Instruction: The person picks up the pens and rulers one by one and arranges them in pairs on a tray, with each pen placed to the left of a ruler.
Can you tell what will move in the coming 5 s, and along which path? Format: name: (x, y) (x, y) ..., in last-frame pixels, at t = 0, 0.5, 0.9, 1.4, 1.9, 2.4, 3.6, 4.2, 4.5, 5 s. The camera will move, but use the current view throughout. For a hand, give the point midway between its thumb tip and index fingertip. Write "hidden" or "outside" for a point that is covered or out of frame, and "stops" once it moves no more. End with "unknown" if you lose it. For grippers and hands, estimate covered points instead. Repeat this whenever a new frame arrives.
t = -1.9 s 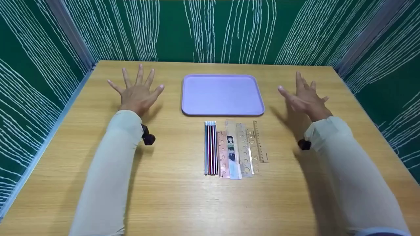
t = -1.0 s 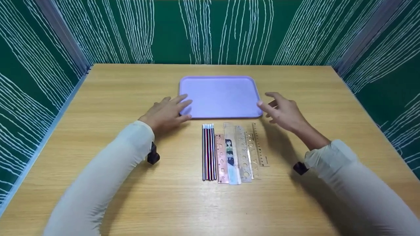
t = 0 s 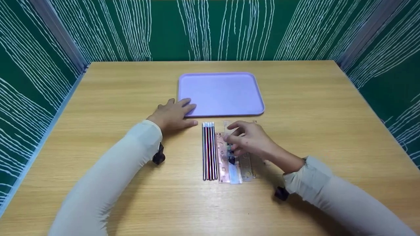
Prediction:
blue striped pencil: (216, 151) (216, 151) (216, 151) (215, 150) (215, 150) (214, 151) (215, 139) (215, 131) (214, 123) (208, 108)
right hand: (234, 133) (221, 141) (220, 143) (220, 144) (220, 145) (220, 147) (221, 135) (223, 129) (221, 123) (216, 109)

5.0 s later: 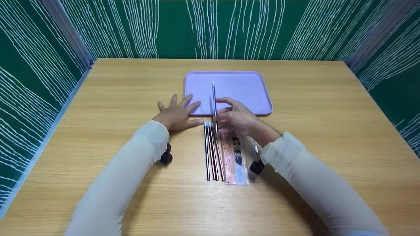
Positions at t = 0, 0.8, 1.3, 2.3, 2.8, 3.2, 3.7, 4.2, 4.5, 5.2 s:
blue striped pencil: (215, 108) (211, 98) (207, 95) (203, 92) (202, 93) stops
right hand: (223, 108) (219, 96) (216, 93) (213, 92) (210, 94) (209, 96) (209, 98) (213, 96) (220, 96) (253, 108)

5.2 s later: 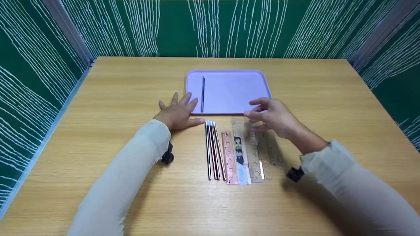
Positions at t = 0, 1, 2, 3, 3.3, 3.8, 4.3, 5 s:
small clear ruler: (273, 144) (273, 144) (273, 144) (269, 145) (271, 145) (271, 143) (269, 138) (259, 127)
right hand: (255, 107) (279, 125) (279, 130) (276, 136) (279, 135) (280, 133) (279, 133) (267, 123)

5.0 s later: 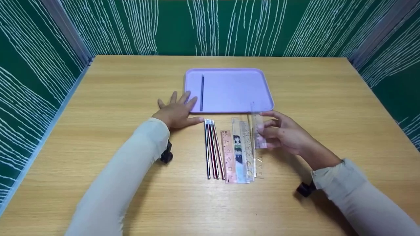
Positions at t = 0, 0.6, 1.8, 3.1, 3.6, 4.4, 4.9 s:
small clear ruler: (259, 125) (247, 115) (216, 100) (210, 92) stops
right hand: (266, 122) (257, 112) (228, 96) (220, 89) (219, 92) (218, 94) (223, 93)

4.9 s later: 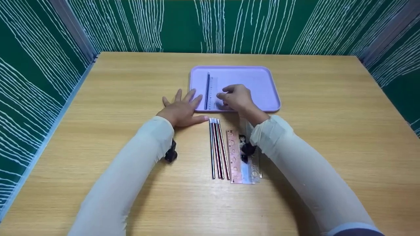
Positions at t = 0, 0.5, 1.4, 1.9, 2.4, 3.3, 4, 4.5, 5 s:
red striped pencil: (224, 149) (224, 149) (224, 149) (224, 149) (224, 149) (225, 147) (228, 128) (225, 106) (222, 88)
right hand: (229, 92) (232, 94) (232, 113) (230, 123) (226, 132) (229, 134) (233, 119) (231, 97) (230, 80)

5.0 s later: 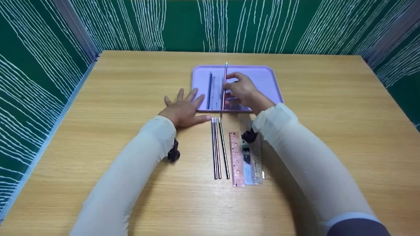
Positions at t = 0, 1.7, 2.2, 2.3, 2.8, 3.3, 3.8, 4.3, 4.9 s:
right hand: (233, 80) (246, 91) (262, 102) (264, 106) (266, 120) (261, 126) (260, 132) (262, 129) (263, 121)

